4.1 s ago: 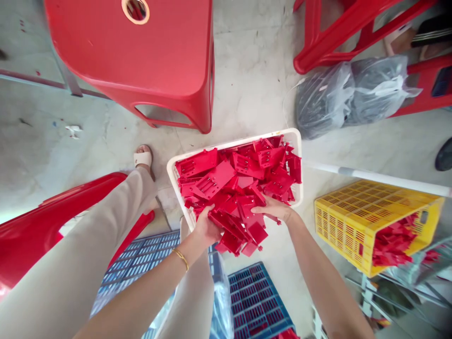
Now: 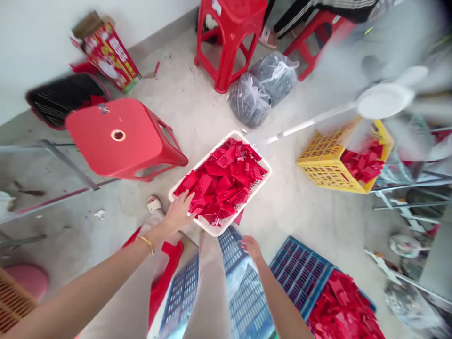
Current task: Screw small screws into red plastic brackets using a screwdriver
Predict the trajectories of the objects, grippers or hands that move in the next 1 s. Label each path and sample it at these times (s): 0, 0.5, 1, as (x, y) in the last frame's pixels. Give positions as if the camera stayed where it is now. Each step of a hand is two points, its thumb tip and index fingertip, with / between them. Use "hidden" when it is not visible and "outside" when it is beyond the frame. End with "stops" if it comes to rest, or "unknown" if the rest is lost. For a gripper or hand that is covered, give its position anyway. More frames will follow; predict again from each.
left hand: (193, 211)/(195, 193) (198, 199)/(198, 184) (189, 180)/(183, 173)

